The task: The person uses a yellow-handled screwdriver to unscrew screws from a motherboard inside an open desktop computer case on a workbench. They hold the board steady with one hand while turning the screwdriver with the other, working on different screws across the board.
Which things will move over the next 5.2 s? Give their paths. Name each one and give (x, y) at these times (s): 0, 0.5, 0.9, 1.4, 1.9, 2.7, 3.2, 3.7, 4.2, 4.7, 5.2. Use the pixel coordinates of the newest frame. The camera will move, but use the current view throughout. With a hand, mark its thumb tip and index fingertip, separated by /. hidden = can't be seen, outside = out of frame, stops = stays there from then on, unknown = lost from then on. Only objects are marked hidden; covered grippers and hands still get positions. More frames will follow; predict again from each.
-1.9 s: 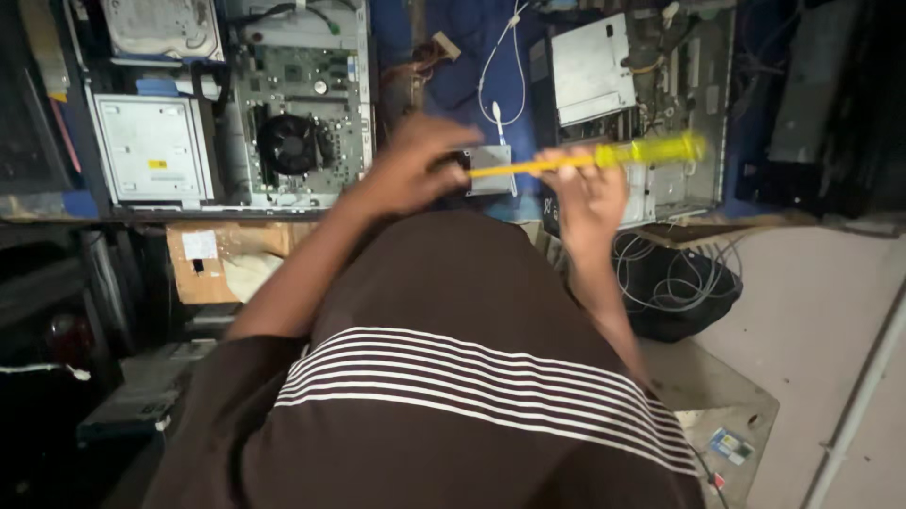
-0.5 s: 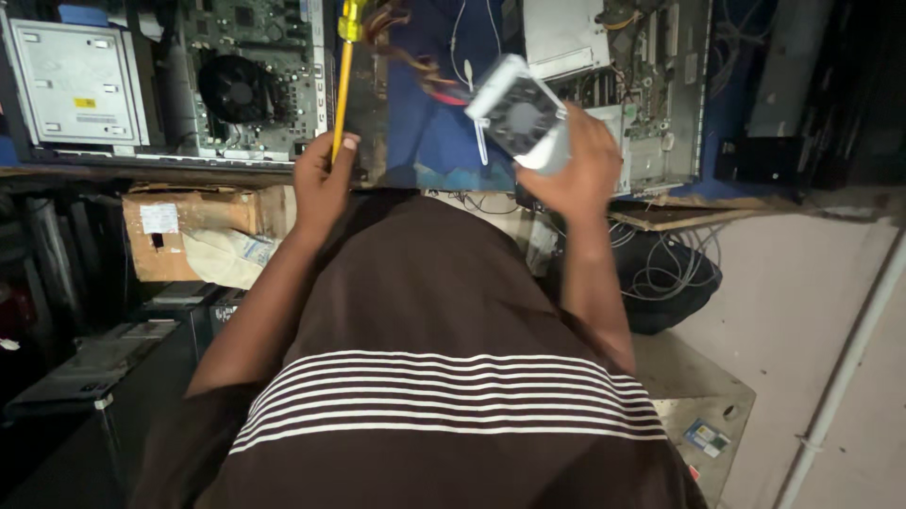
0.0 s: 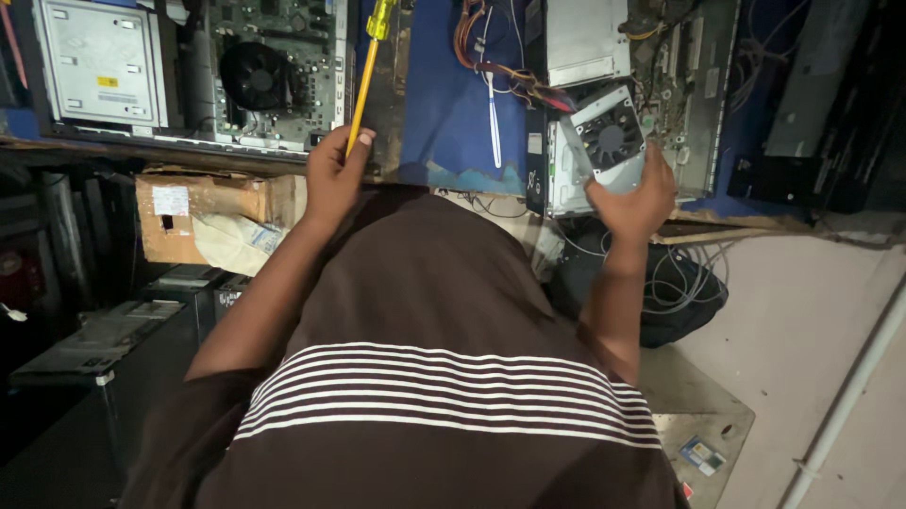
yellow-handled screwdriver: (369, 62) (369, 62) (326, 63) (235, 57) (270, 68) (336, 130) (361, 158) (398, 149) (399, 141) (393, 148) (361, 166)
open desktop computer case with green motherboard: (195, 28) (195, 28) (195, 28) (195, 28) (209, 27) (282, 70) (274, 68) stops
left hand: (366, 139)/(371, 138) (363, 139)/(367, 135) (330, 140)/(335, 134) (230, 138)/(225, 128) (242, 135)/(242, 131) (306, 184)/(310, 184) (309, 199)/(323, 191) (375, 161)/(387, 148) (379, 156)/(388, 141) (383, 162)/(379, 145) (376, 173)/(384, 163)
right hand: (593, 178)/(647, 143) (591, 179)/(651, 130) (580, 175)/(658, 119) (415, 171)/(416, 128) (338, 174)/(345, 138) (398, 204)/(412, 183) (380, 163)/(401, 118) (376, 153)/(391, 131) (371, 144)/(389, 124) (392, 138)/(384, 140) (325, 176)/(389, 201)

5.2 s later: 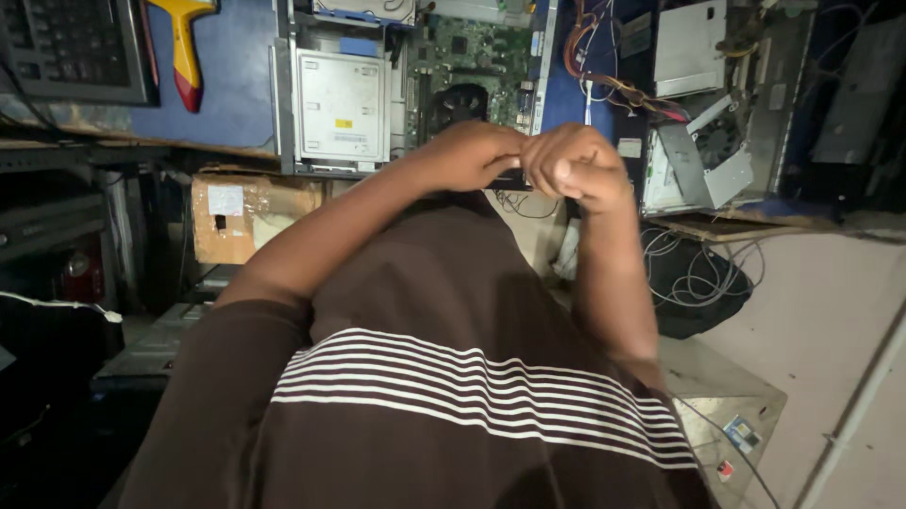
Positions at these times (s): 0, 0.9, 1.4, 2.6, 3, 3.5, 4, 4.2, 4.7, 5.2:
yellow-handled screwdriver: (532, 160) (549, 137) (538, 146) (531, 140) (538, 149) (523, 144) (538, 139) (537, 155) (531, 144) (533, 167)
left hand: (514, 167)/(522, 158) (513, 150)/(515, 145) (514, 151)/(511, 134) (502, 154)/(508, 138) (501, 161)/(508, 152) (504, 154)/(508, 133) (496, 151)/(500, 136) (501, 160)/(500, 143) (495, 159)/(506, 144) (493, 169)/(507, 157)
right hand: (567, 169)/(587, 192) (584, 104)/(556, 149) (574, 158)/(531, 155) (548, 173)/(556, 135) (588, 110)/(542, 155) (552, 150)/(537, 129) (596, 147)/(550, 130) (540, 182)/(549, 139) (549, 170)/(562, 136) (589, 146)/(534, 172)

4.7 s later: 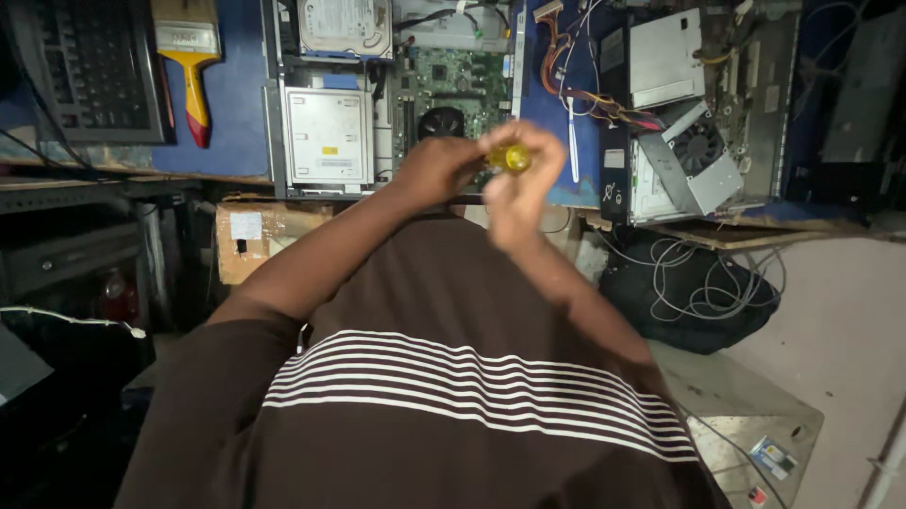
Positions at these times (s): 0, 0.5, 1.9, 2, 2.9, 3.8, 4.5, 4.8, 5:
yellow-handled screwdriver: (500, 157) (505, 179) (494, 165) (498, 168) (504, 147) (503, 143) (495, 165) (504, 147) (471, 147)
left hand: (476, 173)/(485, 158) (476, 183)/(488, 170) (479, 174)/(483, 157) (482, 171)/(482, 151) (477, 161)/(487, 144) (486, 172)/(493, 142) (481, 171)/(488, 158) (450, 170)/(455, 159) (440, 166)/(435, 160)
right hand: (500, 180)/(516, 147) (538, 155)/(496, 183) (518, 177)/(501, 158) (494, 178)/(496, 156) (522, 150)/(514, 124) (507, 156)/(509, 118) (464, 168)/(468, 154) (464, 156)/(476, 126) (442, 157)/(448, 131)

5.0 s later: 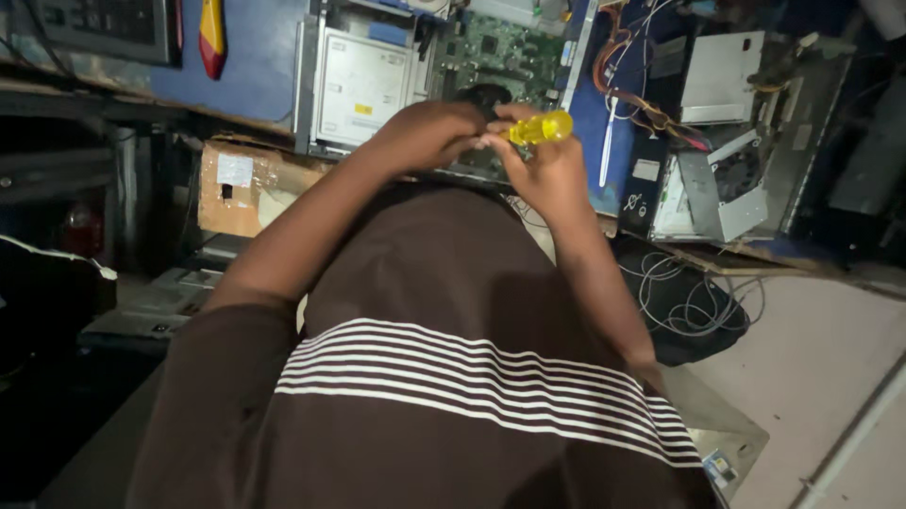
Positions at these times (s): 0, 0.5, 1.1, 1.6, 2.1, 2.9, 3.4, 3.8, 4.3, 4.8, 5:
yellow-handled screwdriver: (521, 133) (515, 134) (513, 140) (526, 138) (514, 136) (508, 152) (510, 148) (511, 144) (498, 139) (510, 153) (511, 134)
left hand: (480, 147)/(475, 139) (472, 135)/(476, 128) (476, 142)/(471, 130) (488, 152)/(499, 137) (487, 146)/(492, 128) (485, 161)/(488, 150) (482, 157)/(483, 146) (483, 152)/(488, 131) (481, 150)/(489, 140) (487, 162)/(493, 154) (487, 152)/(488, 134)
right hand: (492, 139)/(505, 112) (484, 137)/(497, 113) (481, 139)/(496, 100) (557, 105)/(550, 153) (490, 151)/(506, 123) (529, 143)/(531, 176) (532, 146)/(524, 161) (508, 145)/(510, 142) (517, 138)/(516, 130) (538, 154)/(538, 188) (502, 172)/(514, 140)

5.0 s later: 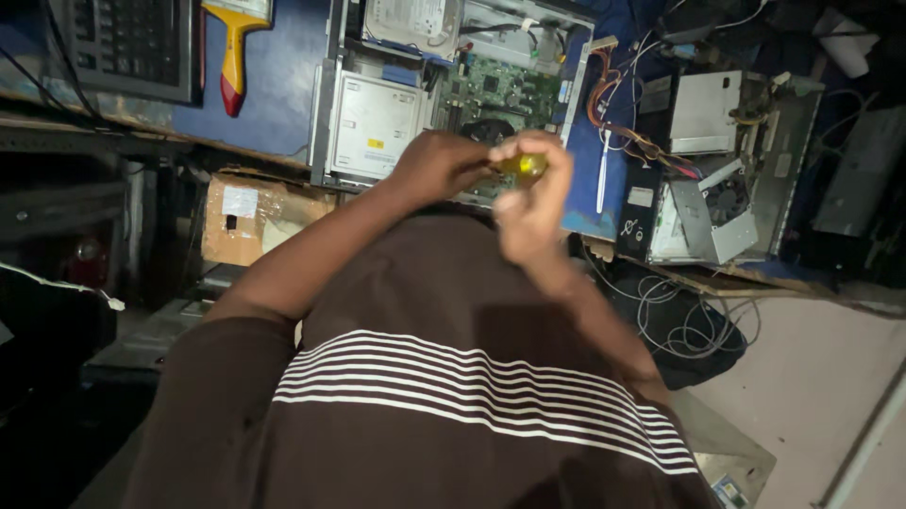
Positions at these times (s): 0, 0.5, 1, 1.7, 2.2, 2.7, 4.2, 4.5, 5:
yellow-handled screwdriver: (512, 164) (519, 181) (516, 183) (534, 171) (545, 162) (522, 153) (517, 140) (544, 102) (541, 82)
left hand: (488, 180)/(489, 164) (481, 183)/(493, 174) (490, 189)/(499, 183) (484, 174)/(499, 165) (493, 175)/(505, 161) (494, 167)/(486, 151) (495, 170)/(495, 150) (494, 124)/(505, 108) (503, 106)/(518, 93)
right hand: (509, 198)/(518, 169) (555, 154)/(523, 186) (557, 173)/(538, 215) (595, 155)/(529, 173) (598, 158)/(544, 168) (564, 155)/(544, 135) (531, 143)/(547, 119) (575, 107)/(594, 63) (567, 76)/(587, 25)

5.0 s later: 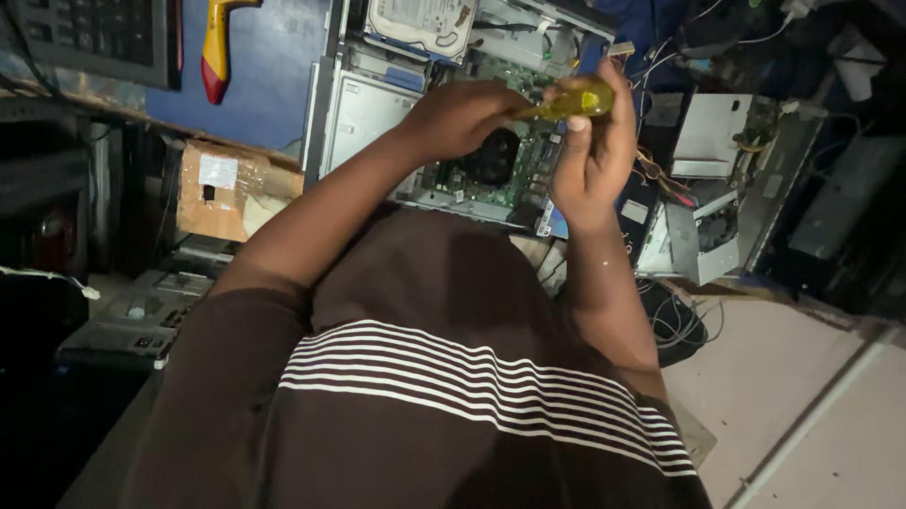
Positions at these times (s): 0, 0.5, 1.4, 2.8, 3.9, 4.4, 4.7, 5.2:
yellow-handled screwdriver: (549, 109) (550, 111) (521, 127) (503, 85) (505, 89) (524, 83) (519, 87) (509, 87)
left hand: (507, 121)/(523, 109) (506, 125)/(524, 112) (498, 142)/(508, 133) (486, 114)/(488, 103) (494, 111)/(488, 91) (500, 105)/(498, 87) (495, 115)/(498, 95) (489, 111)/(491, 92)
right hand: (579, 118)/(606, 66) (577, 117)/(606, 64) (560, 124)/(560, 156) (531, 63)/(532, 114) (511, 116)/(526, 89) (520, 113)/(541, 81) (525, 110)/(518, 81) (509, 120)/(515, 98)

